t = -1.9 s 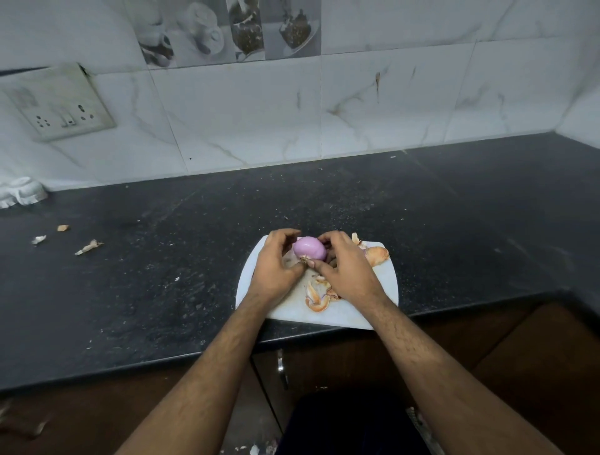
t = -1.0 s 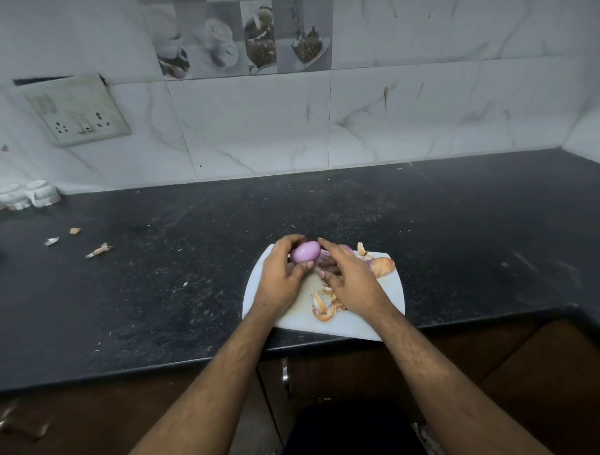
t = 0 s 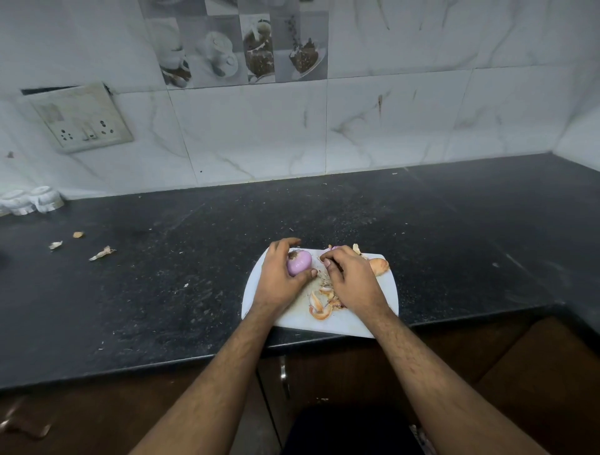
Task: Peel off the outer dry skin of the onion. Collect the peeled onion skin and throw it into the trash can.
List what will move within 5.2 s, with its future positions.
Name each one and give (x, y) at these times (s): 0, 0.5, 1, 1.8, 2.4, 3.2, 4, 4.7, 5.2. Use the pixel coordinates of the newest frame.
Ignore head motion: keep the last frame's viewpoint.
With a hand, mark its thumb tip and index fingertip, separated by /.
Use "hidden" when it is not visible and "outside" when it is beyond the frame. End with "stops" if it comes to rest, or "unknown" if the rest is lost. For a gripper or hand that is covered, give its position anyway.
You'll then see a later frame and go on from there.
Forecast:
purple onion: (299, 262) (290, 255) (288, 253) (292, 252) (294, 253) (296, 255) (284, 253) (278, 252) (278, 253)
bunch of onion peels: (323, 301) (323, 301) (323, 301) (323, 301) (323, 301) (323, 301) (341, 263) stops
left hand: (316, 271)/(298, 241) (306, 264)/(289, 246) (294, 262)/(283, 238) (296, 263)/(287, 240) (290, 268)/(288, 246) (292, 266)/(290, 242) (282, 248)/(278, 247) (278, 244)/(269, 245) (280, 245)/(267, 246)
right hand: (329, 260)/(323, 258) (330, 259)/(324, 257) (331, 259)/(324, 256) (330, 260)/(323, 258) (328, 260)/(322, 259) (328, 260)/(323, 259) (291, 295)/(295, 280) (306, 283)/(303, 273) (300, 277)/(300, 270)

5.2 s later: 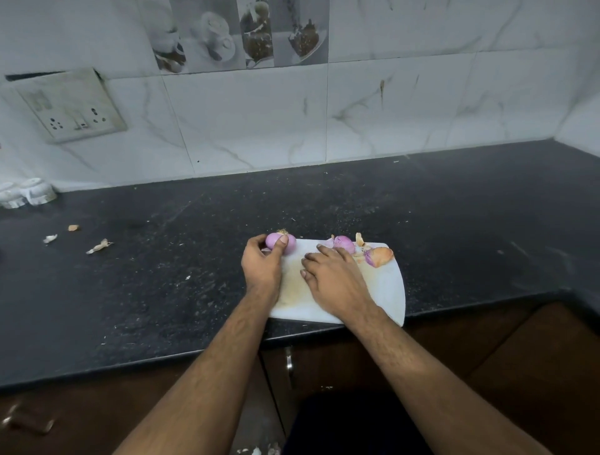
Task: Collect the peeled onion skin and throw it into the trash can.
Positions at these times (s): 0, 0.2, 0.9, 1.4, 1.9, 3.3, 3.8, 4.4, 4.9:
purple onion: (280, 243) (291, 243) (290, 243) (291, 245) (291, 242) (295, 246) stops
bunch of onion peels: (348, 250) (358, 244) (330, 268) (329, 276) (321, 274) (317, 277) (320, 284) (331, 253) (336, 245)
white cutting board: (325, 281) (325, 281) (324, 280) (326, 280) (325, 279) (325, 279) (325, 279) (321, 266) (321, 266)
left hand: (283, 235)/(269, 236) (293, 237)/(279, 235) (293, 237)/(282, 233) (300, 239)/(281, 240) (296, 240)/(280, 242) (300, 238)/(291, 237) (288, 239)/(290, 239) (287, 226)/(283, 224) (288, 227)/(283, 227)
right hand: (304, 268)/(303, 260) (324, 263)/(320, 252) (322, 249)/(315, 244) (342, 247)/(332, 245) (311, 275)/(308, 264) (305, 287)/(294, 271) (313, 284)/(313, 278) (330, 252)/(335, 256) (336, 246)/(343, 250)

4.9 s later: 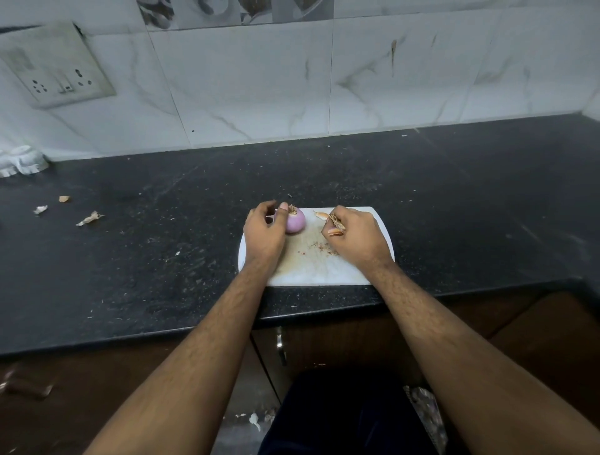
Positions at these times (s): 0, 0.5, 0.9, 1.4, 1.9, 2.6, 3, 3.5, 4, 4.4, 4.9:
purple onion: (292, 220) (289, 223) (290, 224) (275, 221) (284, 225) stops
bunch of onion peels: (333, 224) (332, 225) (332, 226) (353, 212) (373, 229) (371, 223) (372, 223) (370, 222) (371, 223) (372, 228) (378, 235)
left hand: (282, 204)/(278, 204) (282, 203)/(281, 206) (282, 200)/(281, 207) (316, 220)/(318, 218) (354, 257)/(359, 237) (330, 257)/(311, 240) (342, 246)/(333, 225) (337, 235)/(336, 215) (335, 231)/(338, 224) (339, 222)/(343, 221) (375, 266)/(366, 245)
right hand: (332, 226)/(339, 231) (330, 227)/(337, 232) (330, 226)/(338, 233) (351, 214)/(356, 228) (371, 213)/(370, 226) (363, 217)/(364, 233) (366, 218)/(366, 231) (365, 219)/(366, 232) (367, 217)/(366, 228) (371, 219)/(370, 228) (376, 214)/(380, 223)

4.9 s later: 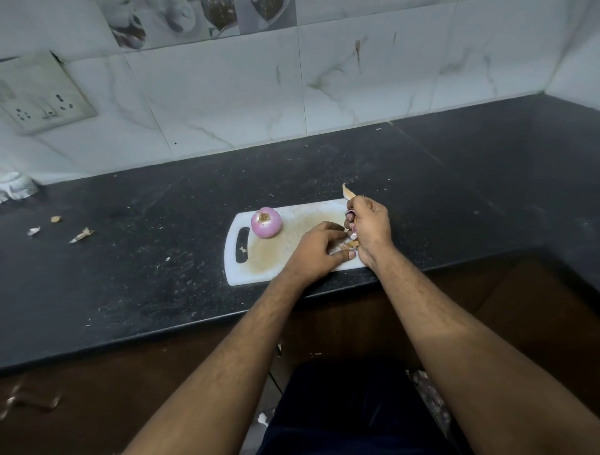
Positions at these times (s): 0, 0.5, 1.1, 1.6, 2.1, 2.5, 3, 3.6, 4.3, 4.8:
bunch of onion peels: (352, 222) (350, 222) (350, 224) (350, 224) (349, 225) (331, 246) (277, 335) (196, 401) outside outside
left hand: (353, 251)/(344, 233) (326, 242)/(329, 239) (321, 253)/(337, 236) (314, 255)/(327, 249) (306, 234)/(308, 225) (268, 276)/(260, 271) (159, 387)/(171, 385) outside outside outside
right hand: (347, 203)/(352, 211) (349, 208)/(348, 212) (346, 206)/(348, 213) (348, 209)/(347, 214) (346, 209)/(344, 215) (314, 232)/(316, 238) (231, 346)/(231, 361) (91, 437)/(97, 432) outside outside

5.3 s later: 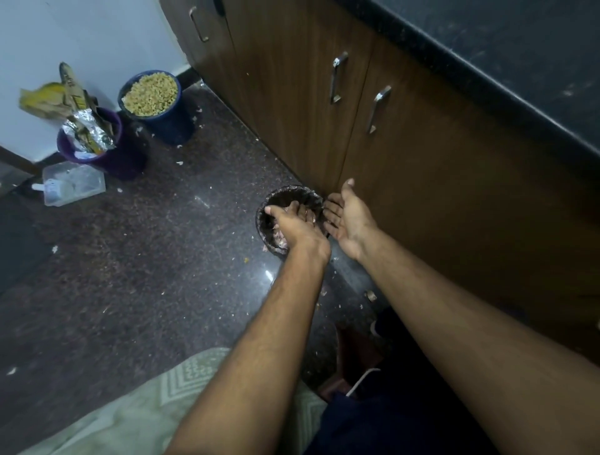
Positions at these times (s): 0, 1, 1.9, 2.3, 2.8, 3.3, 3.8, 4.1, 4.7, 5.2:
left hand: (266, 203)/(297, 200) outside outside outside unknown
right hand: (346, 180)/(324, 197) outside outside outside outside outside outside outside outside outside

